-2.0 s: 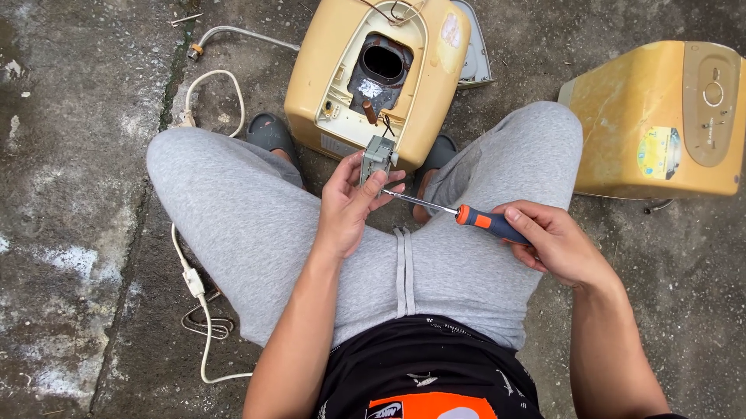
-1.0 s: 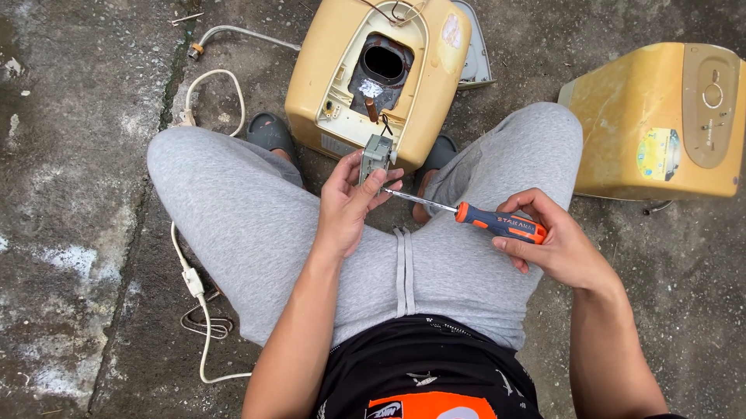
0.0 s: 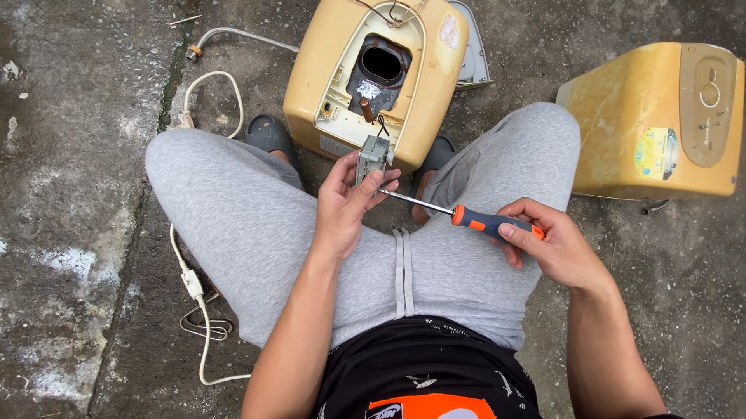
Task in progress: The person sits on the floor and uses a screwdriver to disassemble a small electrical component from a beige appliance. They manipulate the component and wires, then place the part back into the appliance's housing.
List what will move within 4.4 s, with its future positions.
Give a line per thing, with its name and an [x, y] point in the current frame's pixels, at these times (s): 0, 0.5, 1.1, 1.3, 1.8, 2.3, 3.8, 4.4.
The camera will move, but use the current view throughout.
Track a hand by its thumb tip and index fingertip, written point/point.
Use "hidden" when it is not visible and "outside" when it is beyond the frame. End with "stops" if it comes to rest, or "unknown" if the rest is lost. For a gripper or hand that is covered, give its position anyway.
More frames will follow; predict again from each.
orange and dark blue screwdriver: [465, 216] [463, 229] [437, 260] [436, 253] [453, 226] [459, 224] [452, 234] [482, 214]
gray thermostat with copper probe: [372, 159] [364, 163] [351, 162] [351, 160] [358, 159] [364, 162] [369, 164] [404, 190]
left hand: [377, 175]/[370, 154] [365, 177]/[366, 146] [347, 184]/[356, 145] [346, 177]/[351, 143] [359, 174]/[355, 143] [369, 179]/[362, 146] [373, 183]/[365, 148] [391, 188]/[416, 183]
right hand: [506, 227]/[496, 223] [538, 204]/[487, 235] [471, 272]/[443, 297] [480, 252]/[451, 259] [487, 270]/[502, 219] [506, 240]/[505, 216] [492, 264]/[480, 237] [522, 252]/[517, 189]

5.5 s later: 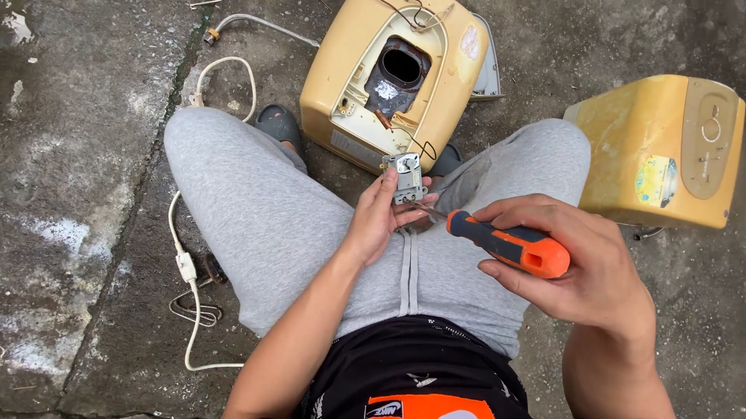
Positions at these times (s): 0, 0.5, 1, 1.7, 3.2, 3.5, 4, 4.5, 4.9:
orange and dark blue screwdriver: [466, 226] [446, 234] [441, 233] [447, 230] [451, 223] [449, 226] [447, 229] [447, 233] [502, 223]
gray thermostat with copper probe: [404, 178] [370, 159] [368, 157] [364, 153] [360, 150] [362, 149] [363, 152] [367, 156] [379, 169]
left hand: [389, 172]/[417, 170] [382, 168]/[387, 157] [383, 164]/[375, 152] [377, 156]/[376, 146] [375, 161]/[370, 147] [378, 161]/[371, 150] [377, 162]/[371, 151] [381, 169]/[374, 159] [397, 177]/[372, 146]
right hand: [489, 273]/[495, 225] [471, 266]/[465, 232] [459, 261]/[454, 232] [466, 259]/[466, 232] [471, 252]/[474, 226] [469, 256]/[471, 229] [466, 256]/[467, 232] [470, 258]/[466, 243] [506, 261]/[497, 237]

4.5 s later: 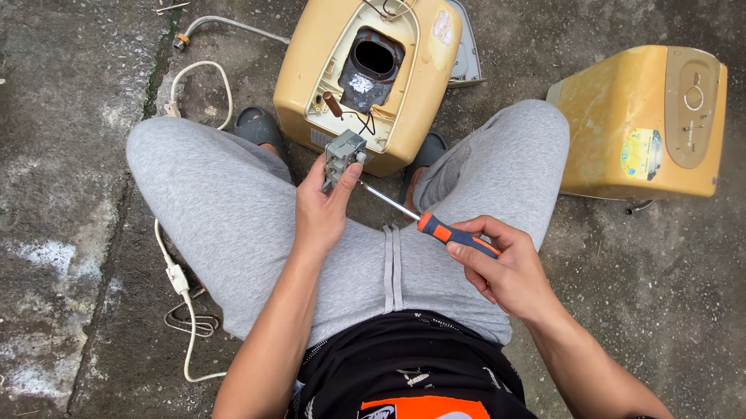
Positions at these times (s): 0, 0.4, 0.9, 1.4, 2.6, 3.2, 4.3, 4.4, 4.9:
orange and dark blue screwdriver: [432, 227] [487, 212] [473, 205] [485, 202] [454, 198] [470, 202] [437, 213] [442, 214] [597, 209]
gray thermostat with copper probe: [344, 156] [354, 168] [426, 217] [447, 210] [392, 197] [408, 217] [386, 229] [384, 230] [314, 228]
left hand: [358, 168]/[351, 158] [374, 174]/[345, 146] [429, 219]/[431, 180] [438, 254]/[410, 181] [363, 203]/[375, 194] [371, 231]/[394, 211] [396, 250]/[384, 207] [383, 243]/[375, 205] [303, 229]/[314, 202]
right hand: [456, 251]/[452, 236] [493, 251]/[483, 226] [446, 246]/[438, 184] [484, 216]/[450, 190] [426, 209]/[420, 191] [423, 231]/[441, 179] [398, 242]/[415, 192] [407, 235]/[422, 187] [583, 215]/[584, 202]

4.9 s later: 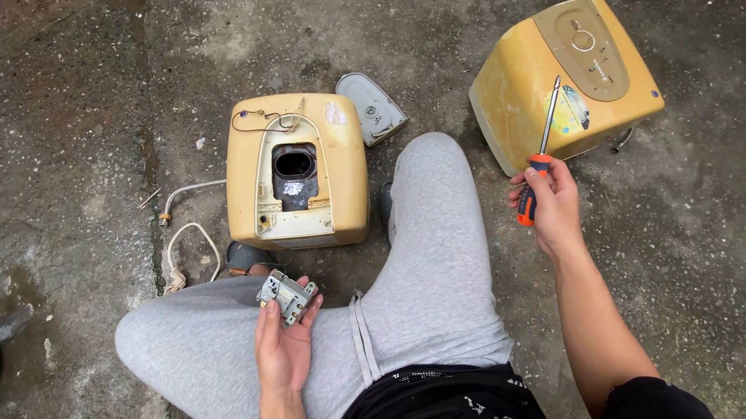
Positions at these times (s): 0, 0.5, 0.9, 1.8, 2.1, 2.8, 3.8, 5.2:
orange and dark blue screwdriver: [540, 164] [514, 278] [647, 208] [338, 128] [351, 145] [365, 130] [341, 139] [373, 125]
gray thermostat with copper probe: [286, 297] [222, 247] [154, 167] [216, 162] [208, 192] [236, 197] [293, 163] [335, 142]
beige water heater with open housing: [296, 173] [296, 173] [296, 173] [287, 154] [297, 163] [310, 152] [291, 120] [291, 120]
left hand: [272, 303]/[281, 275] [201, 256]/[206, 220] [150, 170]/[155, 156] [227, 154]/[218, 165] [212, 179]/[208, 196] [235, 190]/[236, 202] [271, 201]/[272, 173] [228, 213]/[222, 198]
right hand: [529, 176]/[527, 162] [507, 286]/[510, 284] [634, 191]/[629, 201] [326, 130]/[343, 130] [335, 147]/[355, 153] [343, 149]/[368, 151] [328, 141]/[334, 155] [344, 135]/[344, 127]

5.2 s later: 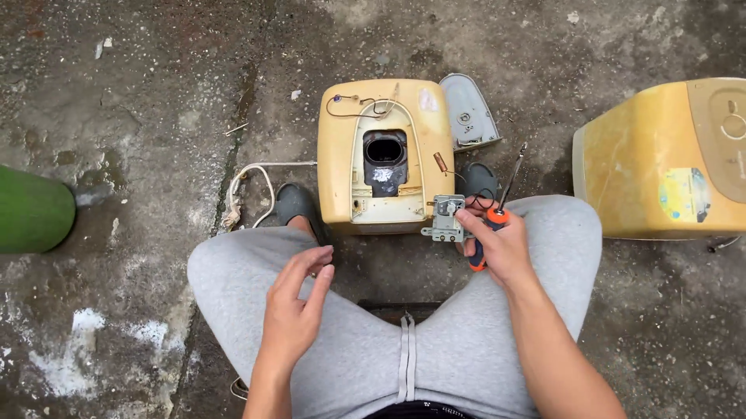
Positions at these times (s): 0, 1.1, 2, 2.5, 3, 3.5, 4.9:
orange and dark blue screwdriver: [498, 218] [521, 120] [526, 145] [486, 194] [474, 200] [471, 195] [473, 193]
gray thermostat with copper probe: [449, 218] [474, 121] [478, 148] [444, 201] [433, 209] [429, 208] [428, 205]
thin brown and white wire harness: [368, 107] [368, 105] [400, 191] [403, 239] stops
left hand: [328, 272]/[325, 251] [409, 121]/[396, 112] [388, 183]/[395, 178] [398, 220]/[406, 221] [415, 237]/[412, 233] [414, 238]/[407, 234] [412, 238]/[404, 240]
right hand: [462, 216]/[463, 205] [486, 112]/[491, 112] [499, 133]/[492, 135] [456, 189]/[459, 186] [443, 198]/[446, 191] [440, 196]/[442, 187] [439, 195]/[439, 187]

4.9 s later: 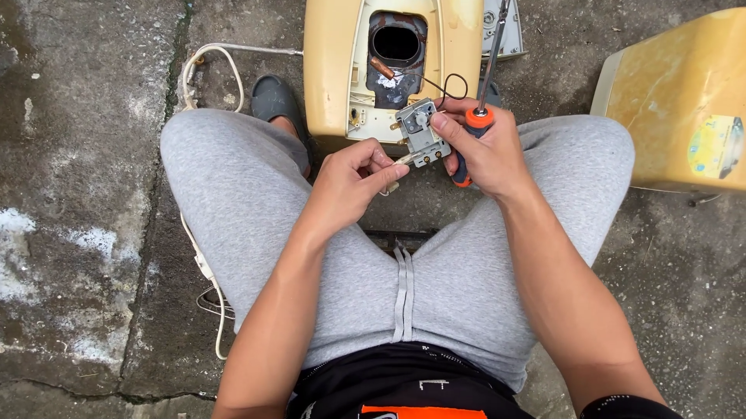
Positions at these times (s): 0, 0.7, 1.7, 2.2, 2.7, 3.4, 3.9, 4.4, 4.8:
orange and dark blue screwdriver: [479, 120] [457, 126] [459, 118] [481, 116] [500, 109] [482, 118] [460, 132] [552, 119] [467, 211]
gray thermostat with copper probe: [422, 132] [407, 136] [408, 124] [425, 119] [451, 110] [427, 127] [404, 131] [358, 107] [342, 101]
thin brown and white wire harness: [390, 176] [385, 183] [388, 162] [389, 162] [408, 151] [397, 162] [383, 175] [389, 177] [390, 149]
left hand: [401, 172]/[391, 174] [400, 171]/[393, 173] [396, 156]/[388, 150] [387, 143]/[387, 141] [344, 125]/[374, 114] [402, 163]/[382, 115] [412, 158]/[392, 123] [337, 116]/[360, 116] [331, 116]/[339, 124]
right hand: [438, 120]/[438, 110] [419, 124]/[420, 114] [424, 113]/[425, 105] [444, 102]/[437, 98] [478, 91]/[465, 104] [445, 105]/[443, 119] [432, 122]/[422, 122] [520, 101]/[507, 101] [426, 202]/[423, 188]

